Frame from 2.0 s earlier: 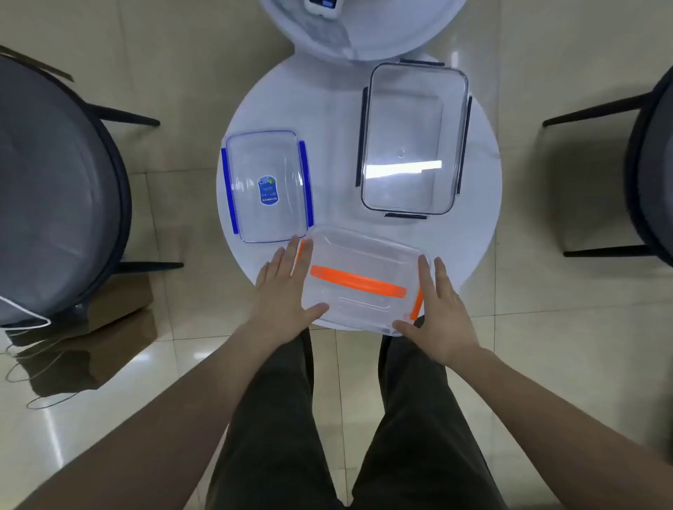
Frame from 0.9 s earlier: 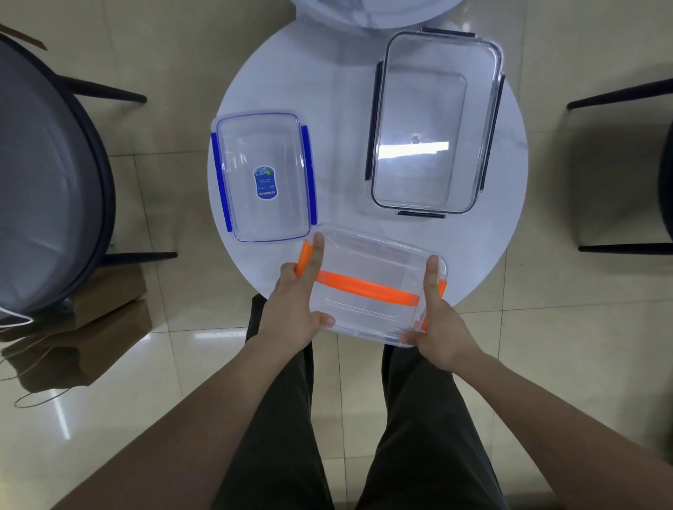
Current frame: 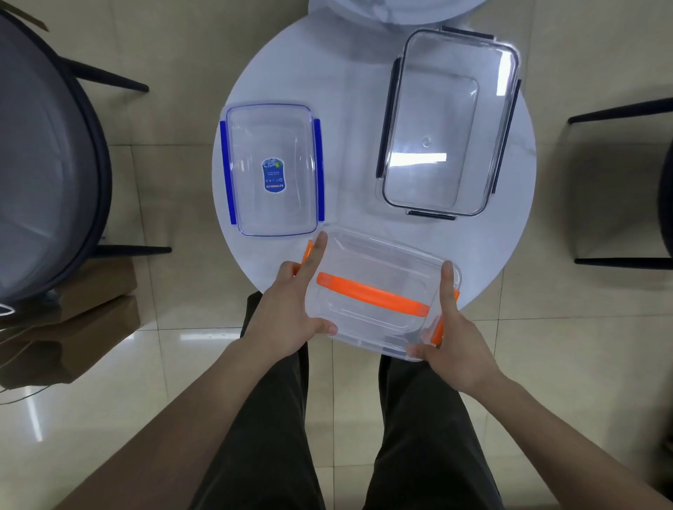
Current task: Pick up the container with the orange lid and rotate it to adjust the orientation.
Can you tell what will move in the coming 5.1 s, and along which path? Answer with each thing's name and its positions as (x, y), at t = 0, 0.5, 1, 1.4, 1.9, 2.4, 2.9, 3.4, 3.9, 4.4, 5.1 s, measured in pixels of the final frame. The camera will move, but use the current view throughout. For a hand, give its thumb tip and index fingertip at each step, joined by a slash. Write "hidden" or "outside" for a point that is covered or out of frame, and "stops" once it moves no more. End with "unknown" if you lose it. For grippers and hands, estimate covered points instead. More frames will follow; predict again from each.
clear container with orange handle and latches: (374, 293) (370, 301) (371, 293) (389, 276) (407, 239) (428, 224) (469, 150) (492, 96) (492, 93) (477, 94) (484, 101)
left hand: (340, 324)/(317, 234) (329, 303)/(285, 222) (299, 275)/(289, 262) (300, 267)/(296, 250) (317, 269)/(313, 250) (343, 241)/(333, 220) (392, 155)/(378, 160) (413, 98)/(405, 110) (421, 127)/(413, 147) (417, 153)/(397, 162) (433, 173)/(412, 177)
right hand: (408, 343)/(455, 264) (413, 359)/(468, 267) (418, 346)/(475, 256) (462, 299)/(480, 245) (466, 277)/(482, 244) (464, 273)/(465, 260) (503, 199)/(492, 200) (532, 136)/(521, 141) (509, 150)/(502, 162) (513, 171)/(527, 169) (531, 171)/(551, 169)

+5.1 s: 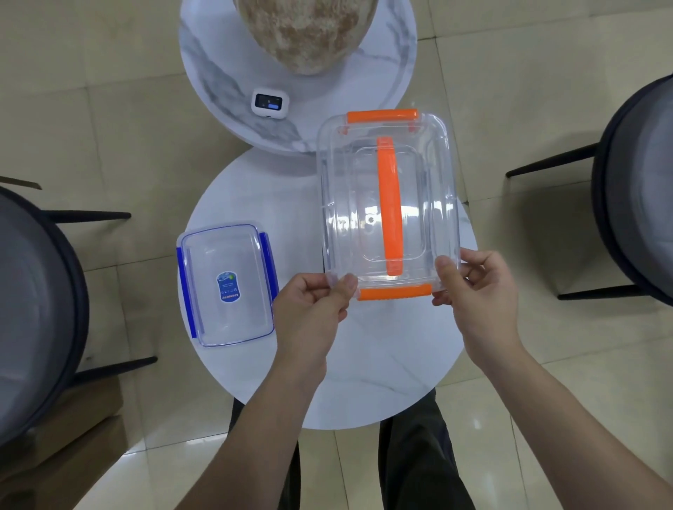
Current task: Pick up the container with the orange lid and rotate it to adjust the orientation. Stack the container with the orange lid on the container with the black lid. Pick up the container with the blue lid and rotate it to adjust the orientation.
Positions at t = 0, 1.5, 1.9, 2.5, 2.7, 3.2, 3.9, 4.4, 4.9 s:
left hand: (353, 275)/(338, 279) (355, 279)/(340, 285) (331, 289)/(321, 297) (238, 328)/(245, 341) (208, 332)/(217, 344) (175, 338)/(169, 340) (202, 320)/(178, 291) (207, 327)/(183, 288) (204, 326)/(181, 288)
right hand: (441, 257)/(456, 253) (441, 258)/(454, 253) (435, 288)/(431, 291) (428, 299)/(416, 304) (378, 326)/(372, 330) (276, 325)/(281, 311) (250, 318)/(271, 260) stops

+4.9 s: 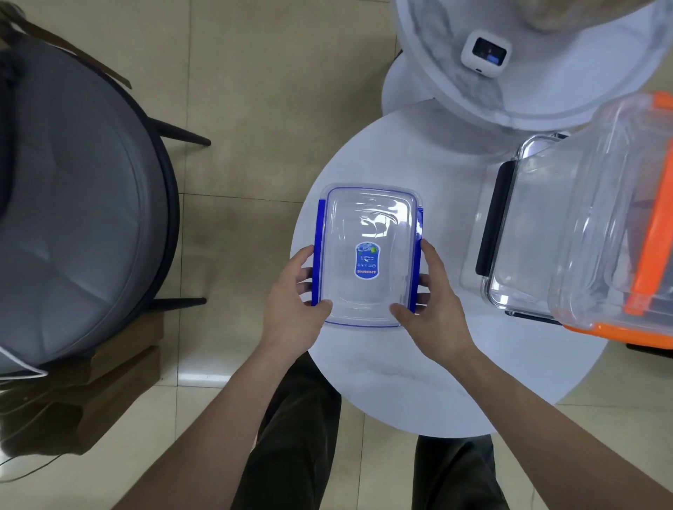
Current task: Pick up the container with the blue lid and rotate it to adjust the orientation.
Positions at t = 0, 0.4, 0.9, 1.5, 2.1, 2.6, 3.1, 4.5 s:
clear container with blue latches and label: (368, 256) (367, 255) (365, 242) (475, 205) outside outside outside outside
left hand: (337, 301)/(315, 250) (326, 307)/(304, 247) (315, 307)/(288, 235) (391, 306)/(366, 181) (666, 321)/outside outside outside outside
right hand: (386, 305)/(420, 246) (392, 312)/(429, 240) (392, 313)/(440, 226) (512, 327)/(633, 193) outside outside outside outside

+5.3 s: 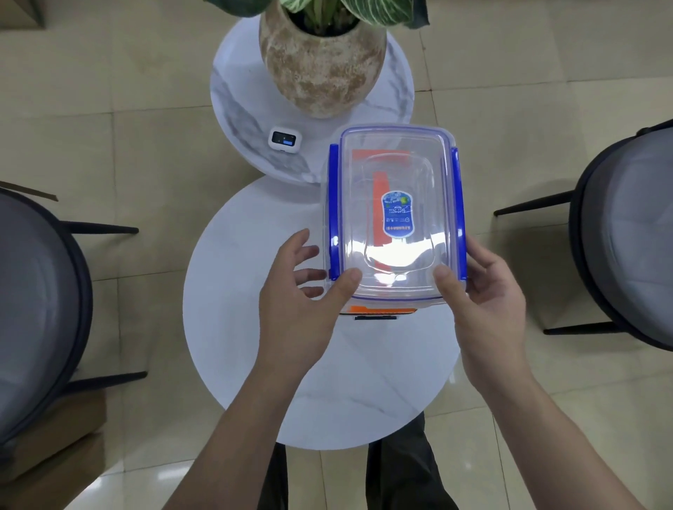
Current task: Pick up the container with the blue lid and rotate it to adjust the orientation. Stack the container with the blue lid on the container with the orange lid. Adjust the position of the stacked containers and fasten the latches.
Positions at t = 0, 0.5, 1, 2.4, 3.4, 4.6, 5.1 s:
clear container with orange handle and latches: (382, 232) (382, 232) (382, 232) (390, 222) (423, 206) (432, 209) (453, 201)
clear container with blue latches and label: (396, 215) (393, 212) (393, 212) (400, 200) (440, 184) (481, 187) (498, 179)
clear container with black latches: (379, 244) (379, 244) (379, 244) (387, 245) (411, 231) (417, 229) (428, 222)
left hand: (356, 265)/(312, 225) (302, 273)/(295, 260) (322, 323)/(320, 313) (349, 308)/(340, 299) (410, 296)/(396, 295) (371, 236)/(356, 231) (382, 229)/(374, 228)
right hand: (442, 269)/(461, 239) (475, 283)/(470, 274) (412, 339)/(414, 329) (398, 314)/(391, 310) (446, 282)/(441, 277) (396, 288)/(387, 296) (411, 280)/(404, 292)

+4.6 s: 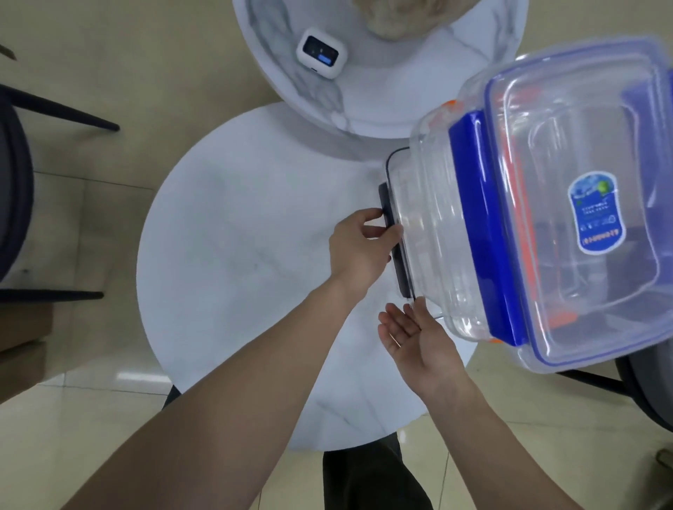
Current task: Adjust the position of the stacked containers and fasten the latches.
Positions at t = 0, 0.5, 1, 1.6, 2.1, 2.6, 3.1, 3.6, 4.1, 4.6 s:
clear container with orange handle and latches: (500, 216) (535, 215) (561, 206) (573, 200) (563, 194) (555, 199) (551, 181) (533, 172) (532, 174) (525, 179)
clear container with blue latches and label: (594, 210) (631, 211) (656, 202) outside outside (659, 172) (611, 153) (581, 134) (567, 130) (559, 132)
clear container with black latches: (457, 229) (472, 222) (486, 216) (503, 210) (501, 209) (498, 212) (497, 216) (498, 215) (493, 217) (484, 220)
left hand: (399, 224)/(382, 211) (417, 219)/(405, 214) (435, 217)/(416, 217) (446, 222)/(427, 221) (445, 222)/(428, 219) (444, 223)/(429, 221) (440, 223)/(423, 220) (439, 225)/(433, 229) (437, 230)/(429, 233) (428, 233)/(405, 225)
right hand: (411, 298)/(395, 303) (431, 294)/(418, 305) (449, 291)/(436, 303) (475, 289)/(461, 302) (475, 285)/(459, 298) (476, 284)/(457, 296) (474, 283)/(456, 295) (475, 285)/(458, 299) (469, 286)/(450, 294) (458, 289)/(440, 299)

